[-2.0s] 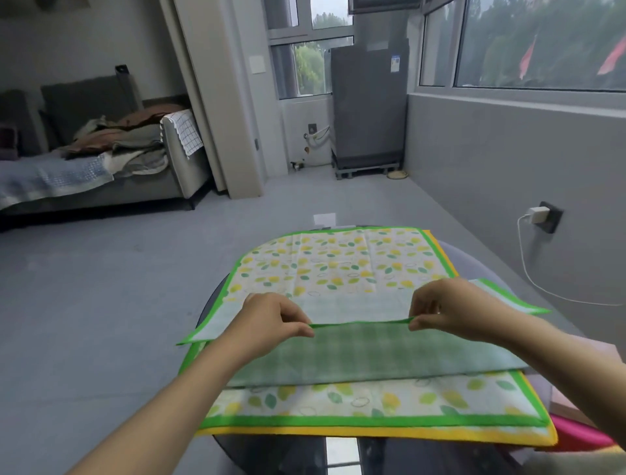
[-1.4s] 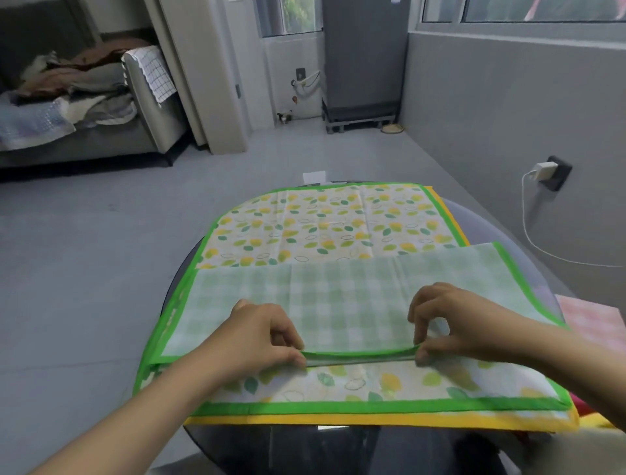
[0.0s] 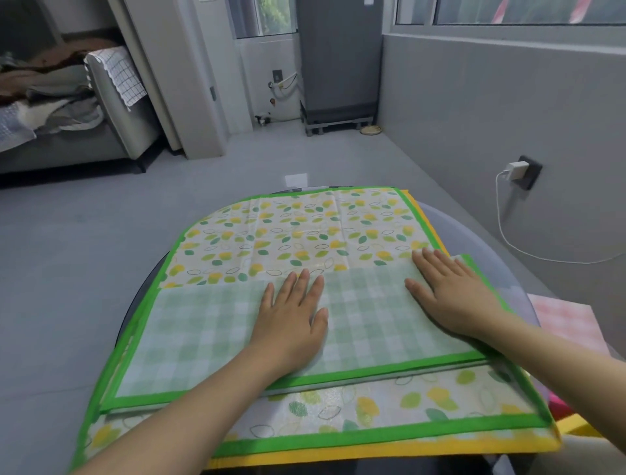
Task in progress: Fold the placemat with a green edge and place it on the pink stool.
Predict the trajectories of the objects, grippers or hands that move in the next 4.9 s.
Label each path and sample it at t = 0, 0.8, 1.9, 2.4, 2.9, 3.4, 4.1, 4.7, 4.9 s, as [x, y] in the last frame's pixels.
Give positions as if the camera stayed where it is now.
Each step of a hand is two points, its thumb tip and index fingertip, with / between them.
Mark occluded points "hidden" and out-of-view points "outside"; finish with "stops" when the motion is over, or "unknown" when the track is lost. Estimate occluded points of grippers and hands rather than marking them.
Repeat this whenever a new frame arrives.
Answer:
green gingham placemat with green edge: [331, 328] [331, 328] [331, 328] [322, 328] [318, 330] [344, 325] [400, 314] [399, 318] [386, 318]
left hand: [322, 303]/[319, 269] [317, 299]/[317, 268] [214, 300]/[205, 278] [215, 302]/[195, 277] [162, 292]/[154, 281] [206, 222]/[208, 235] [356, 258]/[335, 256] [348, 277]/[344, 270] [346, 283]/[337, 271]
right hand: [408, 277]/[415, 245] [325, 290]/[322, 261] [257, 326]/[253, 292] [246, 365]/[246, 306] [244, 372]/[246, 307] [257, 340]/[267, 299] [358, 303]/[362, 300] [362, 333]/[370, 285] [382, 322]/[383, 282]

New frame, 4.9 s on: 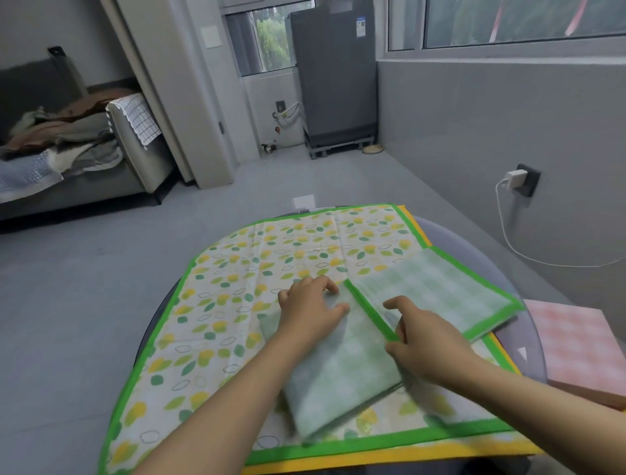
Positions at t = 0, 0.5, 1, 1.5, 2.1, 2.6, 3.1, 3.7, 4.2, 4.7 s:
green gingham placemat with green edge: [383, 328] [401, 324] [403, 322] [403, 322] [403, 318] [403, 314] [402, 309] [405, 359] stops
left hand: [346, 297]/[337, 286] [370, 316]/[353, 298] [373, 327]/[359, 290] [374, 326]/[361, 290] [356, 272]/[341, 272] [352, 266]/[349, 274] [332, 261]/[345, 272] [348, 286]/[356, 298] [387, 321]/[381, 292] [373, 331]/[357, 293]
right hand: [381, 333]/[381, 294] [425, 300]/[406, 291] [381, 327]/[385, 311] [429, 333]/[431, 287] [449, 292]/[451, 302] [447, 277]/[452, 281] [453, 269]/[451, 278] [437, 295]/[438, 299] [414, 317]/[406, 295] [444, 346]/[426, 289]

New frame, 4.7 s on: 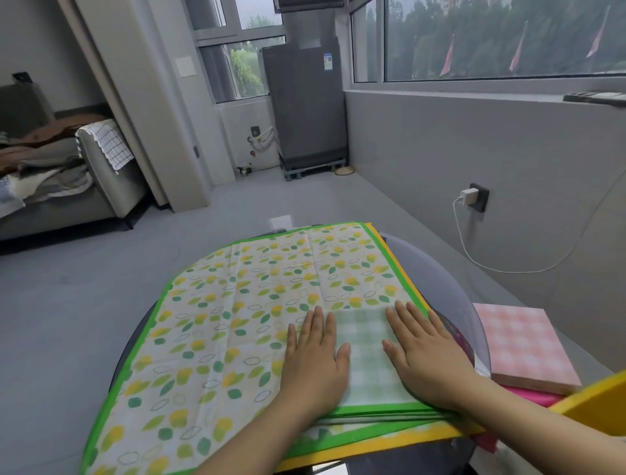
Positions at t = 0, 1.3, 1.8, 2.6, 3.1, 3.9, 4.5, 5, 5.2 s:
green gingham placemat with green edge: [370, 362] [415, 302] [523, 251] [525, 308] [513, 337] [520, 336] [525, 337] stops
left hand: [343, 338]/[328, 305] [355, 238]/[350, 257] [471, 246]/[456, 239] [488, 328]/[479, 300] [477, 353]/[472, 336] [495, 341]/[480, 330] [486, 250]/[480, 235] [306, 325]/[310, 302] [299, 378]/[304, 359]
right hand: [400, 343]/[388, 297] [466, 234]/[462, 252] [580, 252]/[585, 237] [572, 332]/[571, 315] [561, 360]/[555, 346] [563, 360]/[559, 347] [539, 254]/[526, 244] [334, 325]/[321, 314] [310, 370]/[299, 356]

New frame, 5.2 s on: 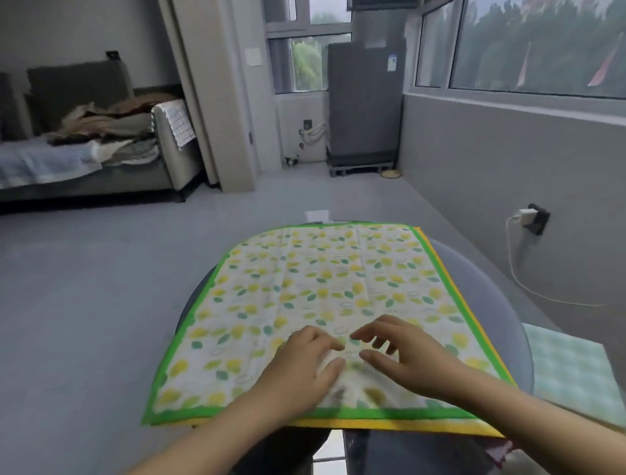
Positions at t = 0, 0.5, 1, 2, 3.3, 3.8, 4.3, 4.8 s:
lemon-print placemat with green edge: [323, 304] [323, 304] [328, 306] [344, 318] [337, 307] stops
left hand: [346, 354]/[350, 338] [341, 407]/[355, 374] [341, 395]/[339, 391] [337, 282]/[327, 288] [346, 332]/[342, 301] [347, 331]/[343, 301] [267, 324]/[263, 295] [278, 303]/[276, 284]
right hand: [357, 349]/[346, 334] [360, 432]/[342, 381] [357, 382]/[359, 382] [372, 275]/[374, 277] [406, 315]/[405, 288] [360, 309]/[356, 285] [348, 318]/[337, 291] [343, 301]/[337, 287]

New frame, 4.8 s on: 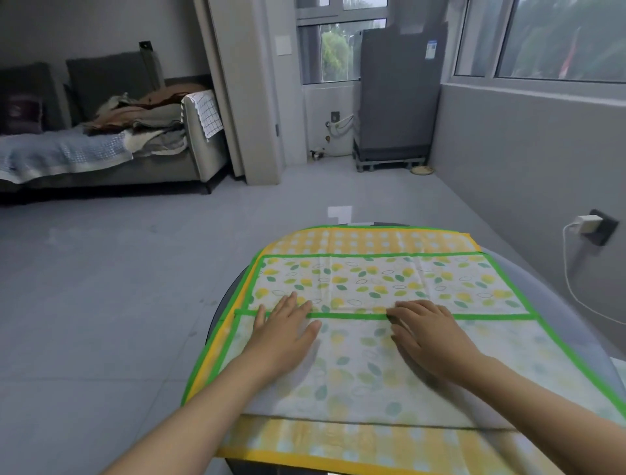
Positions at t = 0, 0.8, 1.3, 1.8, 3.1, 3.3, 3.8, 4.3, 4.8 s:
lemon-print placemat with green edge: [386, 325] [370, 330] [378, 321] [404, 372] [394, 373] stops
left hand: [316, 318]/[312, 295] [346, 254]/[341, 252] [350, 229]/[343, 232] [344, 325]/[337, 327] [366, 350]/[365, 348] [366, 332]/[364, 305] [374, 336]/[369, 303] [374, 335]/[367, 302] [312, 332]/[310, 301]
right hand: [389, 320]/[381, 303] [401, 252]/[405, 250] [418, 224]/[422, 228] [458, 324]/[464, 325] [413, 370]/[408, 354] [393, 343]/[385, 311] [433, 332]/[433, 299] [441, 318]/[447, 288] [374, 338]/[375, 303]

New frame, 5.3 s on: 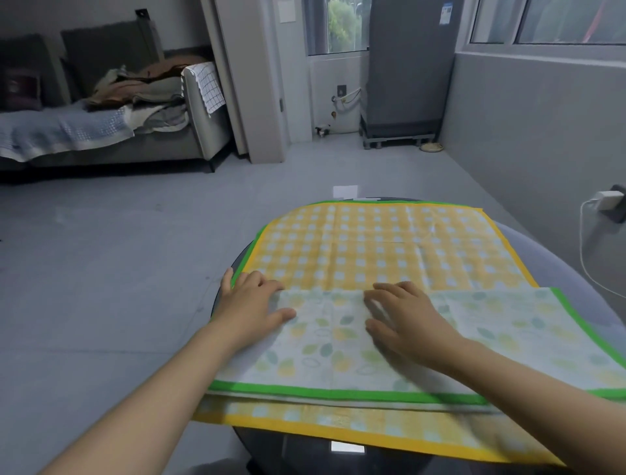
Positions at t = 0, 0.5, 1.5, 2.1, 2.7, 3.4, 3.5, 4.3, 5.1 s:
lemon-print placemat with green edge: [411, 343] [405, 344] [474, 351] [473, 349] [474, 335] [483, 333] [483, 333] [475, 329] [478, 318]
left hand: [296, 303]/[286, 279] [256, 299]/[242, 285] [411, 249]/[397, 255] [412, 289]/[415, 291] [424, 325]/[414, 318] [444, 337]/[427, 303] [442, 339]/[427, 301] [428, 286]/[414, 276] [409, 260]/[413, 280]
right hand: [362, 314]/[361, 284] [322, 372]/[323, 304] [429, 281]/[412, 300] [431, 350]/[440, 312] [490, 315]/[468, 293] [484, 361]/[452, 307] [509, 364]/[472, 303] [510, 304]/[526, 293] [530, 284]/[525, 298]

